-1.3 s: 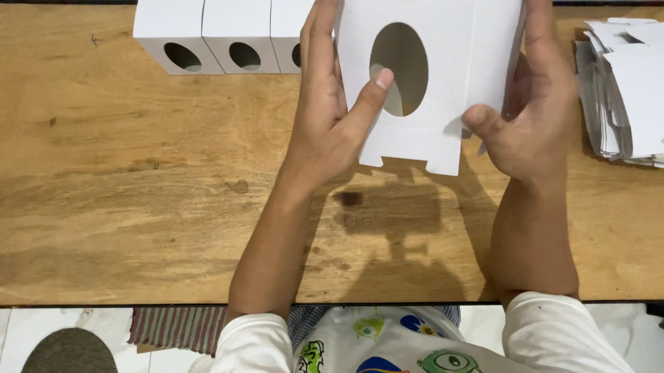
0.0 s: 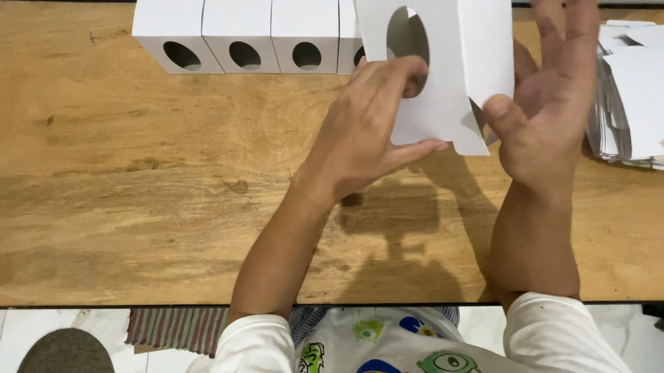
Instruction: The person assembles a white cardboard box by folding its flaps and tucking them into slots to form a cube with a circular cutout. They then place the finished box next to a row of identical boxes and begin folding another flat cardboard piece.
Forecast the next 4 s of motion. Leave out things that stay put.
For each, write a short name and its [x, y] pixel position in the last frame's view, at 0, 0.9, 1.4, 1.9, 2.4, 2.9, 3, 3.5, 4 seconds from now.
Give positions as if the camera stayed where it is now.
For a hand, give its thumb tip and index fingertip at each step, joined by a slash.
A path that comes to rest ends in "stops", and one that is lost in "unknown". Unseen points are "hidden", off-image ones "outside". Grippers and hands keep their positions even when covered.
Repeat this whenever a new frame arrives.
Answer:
white cardboard box with oval cutout: [441, 64] [418, 64] [429, 60] [438, 58] [405, 49] [420, 46] [437, 42] [447, 38] [431, 67]
left hand: [450, 146]/[422, 72] [388, 105]/[344, 9] [403, 102]/[342, 10] [391, 86]/[360, 36] [370, 61]/[340, 31] [391, 62]/[368, 31] [404, 67]/[380, 39] [442, 102]/[410, 113] [429, 128]/[400, 42]
right hand: [495, 102]/outside [443, 175]/[533, 51] [479, 147]/[516, 100] [499, 117]/[525, 109] [414, 100]/[410, 106] [424, 81]/[435, 67] [461, 61]/[460, 55] [549, 62]/[538, 28] [507, 77]/[475, 57]

